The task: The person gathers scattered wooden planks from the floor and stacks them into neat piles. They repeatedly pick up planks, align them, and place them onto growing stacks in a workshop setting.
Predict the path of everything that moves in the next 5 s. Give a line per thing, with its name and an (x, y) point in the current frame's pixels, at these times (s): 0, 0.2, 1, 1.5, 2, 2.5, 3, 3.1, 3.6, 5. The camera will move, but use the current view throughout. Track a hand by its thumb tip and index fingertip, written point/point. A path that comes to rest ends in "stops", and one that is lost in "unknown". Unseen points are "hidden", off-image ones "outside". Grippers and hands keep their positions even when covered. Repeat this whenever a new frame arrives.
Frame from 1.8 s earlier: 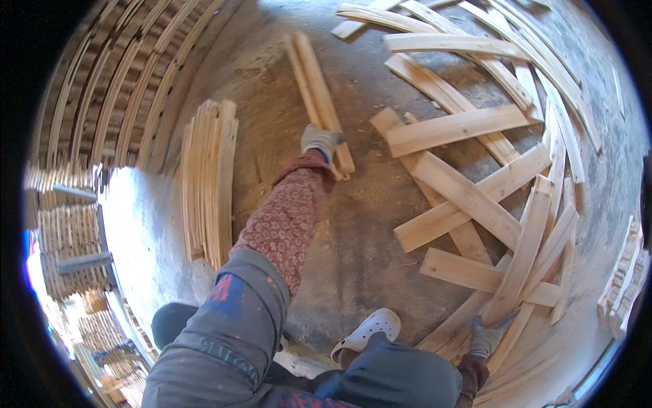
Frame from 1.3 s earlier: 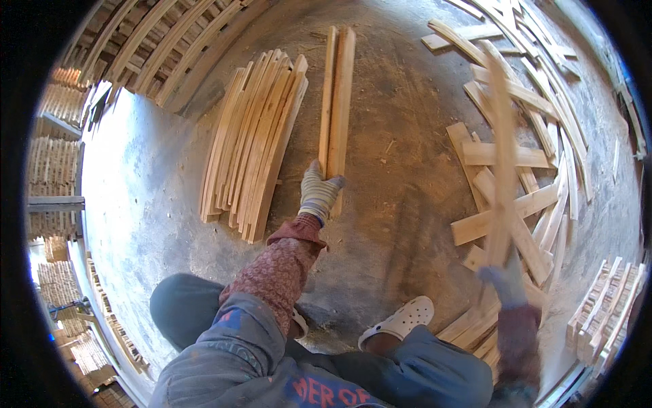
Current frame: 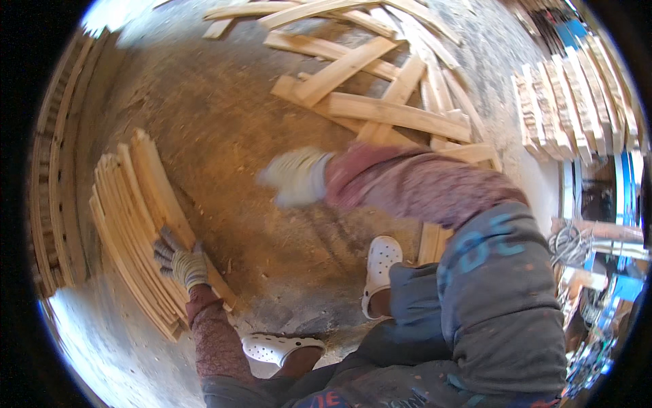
wide plank with toothed end: (397, 114) (397, 114) (442, 165) (467, 156) (447, 211) (452, 202) (454, 177) (467, 179) (408, 140) hidden
flat pale plank: (464, 155) (464, 155) (464, 155) (475, 134) (456, 183) (464, 167) (476, 163) (485, 165) (395, 159) hidden
wide knotted plank: (393, 100) (393, 100) (393, 100) (383, 69) (356, 147) (358, 135) (344, 174) (346, 185) (142, 168) hidden
wide pale plank: (344, 69) (344, 69) (344, 69) (371, 56) (360, 137) (360, 125) (347, 164) (352, 175) (149, 145) hidden
tan plank with toothed end: (341, 117) (341, 117) (341, 117) (341, 117) (341, 117) (360, 141) (345, 174) (346, 183) (153, 152) hidden
left hand: (198, 243)/(161, 229) (196, 238)/(160, 222) (356, 144)/(362, 107) (325, 98)/(333, 62) (273, 151)/(299, 112) (327, 146)/(332, 107) (322, 184)/(323, 155) (328, 188)/(330, 166) (160, 201)/(141, 189) (147, 174)/(128, 153)
right hand: (285, 202)/(273, 184) (400, 127)/(395, 98) (452, 180)/(453, 144) (468, 193)/(485, 175) (448, 231)/(455, 226) (447, 225)/(443, 216) (442, 218)/(461, 207) (445, 224)/(472, 209) (408, 173)/(425, 129) (455, 156)/(475, 144)

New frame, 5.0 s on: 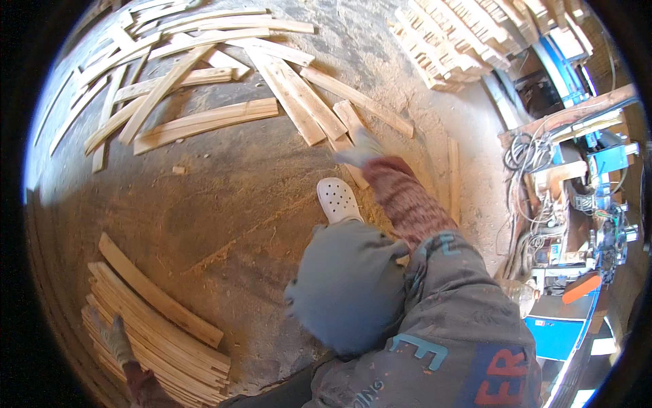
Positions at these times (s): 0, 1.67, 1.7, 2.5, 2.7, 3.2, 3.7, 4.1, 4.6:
small bunch of planks: (351, 138) (367, 126) (368, 126) (370, 111) (347, 95) (312, 93) (295, 111) (309, 103) (156, 214)
bunch of pale planks: (295, 97) (291, 71) (291, 73) (283, 80) (305, 90) (302, 74) (283, 98) (295, 101) (145, 214)
narrow wooden plank: (454, 182) (454, 182) (454, 182) (454, 182) (454, 182) (454, 182) (454, 182) (458, 163) (256, 73)
left hand: (115, 315)/(94, 306) (331, 125)/(314, 101) (332, 124)/(312, 99) (317, 130)/(284, 107) (331, 129)/(296, 114) (324, 134)/(298, 99) (288, 159)/(272, 115) (312, 136)/(286, 104) (166, 211)/(118, 206)
right hand: (336, 157)/(355, 130) (379, 157)/(388, 142) (379, 161)/(388, 147) (374, 153)/(392, 133) (348, 123)/(353, 115) (372, 123)/(375, 128) (453, 204)/(470, 205) (442, 172)/(463, 172) (265, 95)/(264, 80)

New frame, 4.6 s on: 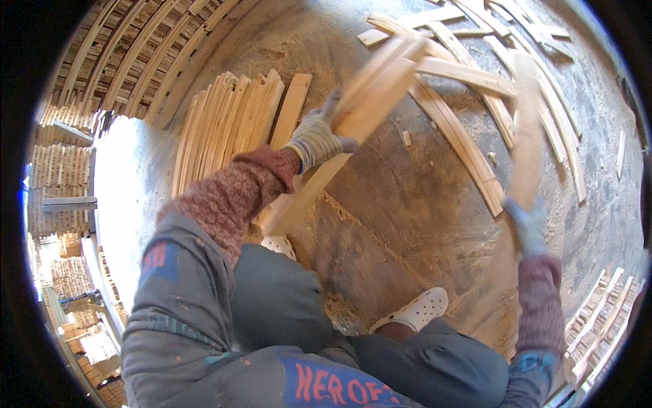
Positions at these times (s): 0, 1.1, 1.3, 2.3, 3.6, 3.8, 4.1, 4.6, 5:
small bunch of planks: (346, 138) (297, 144) (288, 143) (296, 120) hidden hidden hidden hidden hidden
bunch of pale planks: (341, 124) (299, 147) (283, 144) (283, 117) hidden hidden hidden hidden hidden
pair of long planks: (464, 143) (464, 143) (464, 143) (464, 143) (451, 133) (452, 134) (452, 128) (440, 47) (438, 56)
bunch of wide planks: (464, 76) (464, 76) (464, 76) (465, 76) (506, 101) (510, 91) (505, 92) (543, 143) (516, 72)
left hand: (354, 149)/(334, 90) (262, 160)/(254, 134) (261, 150)/(256, 134) (304, 141)/(300, 110) (460, 136)/(421, 121) (462, 135)/(422, 122) (460, 134)/(424, 121) (453, 44)/(415, 35) (451, 60)/(412, 42)
right hand: (504, 201)/(518, 188) (277, 152)/(331, 121) (274, 155)/(319, 130) (496, 110)/(503, 72) (525, 135)/(536, 108) (524, 129)/(535, 103) (506, 125)/(522, 93) (547, 190)/(549, 165) (530, 115)/(523, 91)

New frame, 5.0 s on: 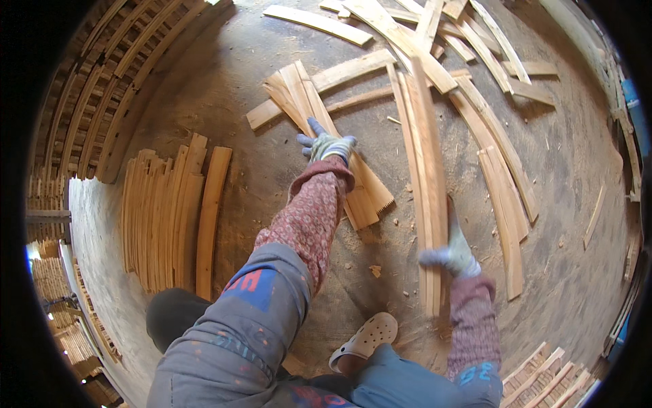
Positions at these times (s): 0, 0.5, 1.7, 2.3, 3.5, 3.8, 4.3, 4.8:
pair of long planks: (328, 148) (305, 174) (199, 221) (181, 207) hidden hidden hidden hidden
bunch of wide planks: (428, 184) (321, 164) (209, 224) (194, 210) hidden hidden hidden hidden
brown plank with toothed end: (334, 148) (312, 178) (212, 218) hidden hidden hidden hidden hidden
long pale plank: (321, 82) (321, 82) (321, 82) (321, 82) (319, 77) (296, 60) (354, 81) (305, 68)
wide whitish plank: (405, 43) (405, 43) hidden (406, 47) (364, 58) (389, 38) (342, 91) (299, 83)
knotted wooden plank: hidden hidden hidden hidden outside outside outside (454, 10)
left hand: (354, 144)/(306, 120) (324, 181)/(322, 176) (213, 236)/(204, 206) (257, 179)/(253, 138) (318, 101)/(312, 100) (282, 65)/(300, 84) (368, 83)/(363, 87) (323, 78)/(299, 75)
right hand: (421, 260)/(444, 198) (326, 204)/(358, 164) (231, 269)/(225, 252) (397, 102)/(424, 67) (447, 69)/(439, 23) (442, 62)/(448, 32) (392, 81)/(402, 75) (442, 71)/(459, 69)

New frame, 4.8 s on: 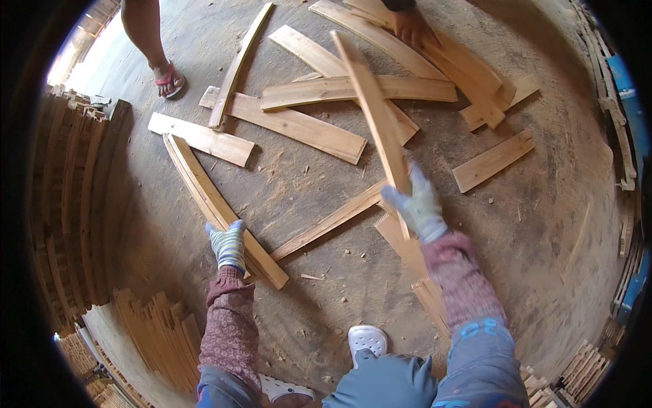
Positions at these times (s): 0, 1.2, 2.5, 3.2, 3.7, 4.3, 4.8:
long pale plank: (219, 212) (203, 235) (182, 199) (186, 200) (206, 205) (192, 216) (192, 211)
wide whitish plank: (224, 209) (209, 232) (185, 198) (190, 200) (211, 203) hidden hidden
knotted wooden plank: (379, 128) (191, 237) (185, 200) (193, 201) (216, 203) hidden hidden
flat pale plank: (202, 140) (199, 130) (191, 199) (197, 201) (221, 202) hidden hidden
long tan plank: (357, 89) (357, 89) (353, 92) (360, 71) (219, 201) (205, 230) (213, 222)
small stack of planks: hidden (130, 218) (130, 218) (146, 202) (172, 206) (175, 224) (172, 214)
thin wooden slat: (326, 224) (326, 224) (326, 224) (326, 224) (326, 224) (326, 224) (322, 201)
left hand: (240, 222)/(217, 217) (222, 252)/(194, 257) (188, 221)/(160, 215) (163, 221)/(140, 224) (190, 253)/(169, 231) (239, 258)/(197, 221) (263, 262)/(240, 222)
right hand: (377, 191)/(406, 163) (245, 162)/(243, 122) (310, 129)/(315, 77) (377, 110)/(395, 77) (210, 222)/(246, 199) (194, 224)/(227, 230) (301, 222)/(295, 210)

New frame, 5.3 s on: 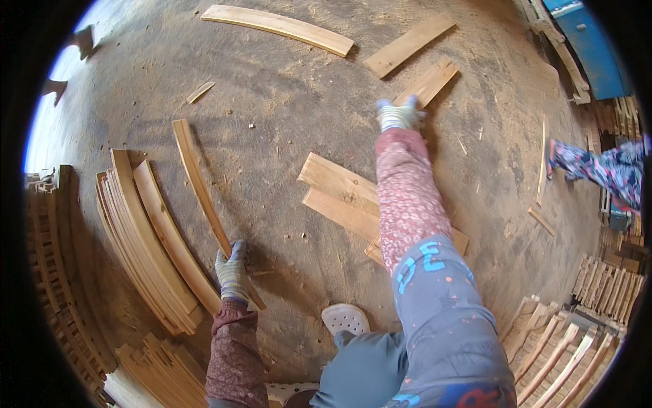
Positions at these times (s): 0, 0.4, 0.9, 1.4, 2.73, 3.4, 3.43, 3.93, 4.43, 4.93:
long pale plank: (143, 245) (143, 245) (143, 245) (143, 245) (143, 245) (143, 245) (143, 245) (143, 245) (143, 245) (169, 257)
small stack of planks: (127, 253) (127, 253) (127, 253) (127, 253) (127, 253) (127, 253) (127, 253) (127, 253) (127, 253) (167, 274)
thin wooden slat: (212, 214) (201, 196) (201, 187) (193, 222) (208, 239) (161, 241) (159, 242) (98, 287) (108, 276) hidden
short wooden plank: (426, 88) (417, 34) (286, 34) (237, 252) (237, 252) (241, 229) (238, 229) (167, 251) (168, 245) (170, 241)
short wooden plank: (410, 45) (404, 36) (280, 38) (224, 234) (224, 234) (255, 217) (253, 216) (178, 238) (180, 231) (180, 222)
long pale plank: (278, 26) (278, 26) (261, 40) (225, 245) (225, 245) (264, 238) (261, 237) (181, 248) (185, 243) (183, 229)
bunch of toothed planks: (367, 204) (367, 204) (367, 204) (367, 204) (336, 223) (243, 208) (240, 207) (165, 249) (172, 239) (174, 238)
left hand: (240, 239)/(236, 243) (241, 243)/(237, 249) (244, 242)/(239, 247) (241, 250)/(226, 251) (261, 275)/(245, 263) (214, 269)/(186, 262) (210, 270)/(185, 263) (129, 284)/(128, 283) (131, 273)/(132, 272) (168, 283)/(170, 280)
right hand: (384, 102)/(417, 98) (367, 55)/(403, 47) (311, 67)/(320, 30) (271, 305)/(265, 258) (362, 277)/(375, 235) (246, 236)/(260, 171) (237, 235)/(253, 168) (178, 272)/(171, 209) (168, 248)/(182, 214) (184, 225)/(187, 203)

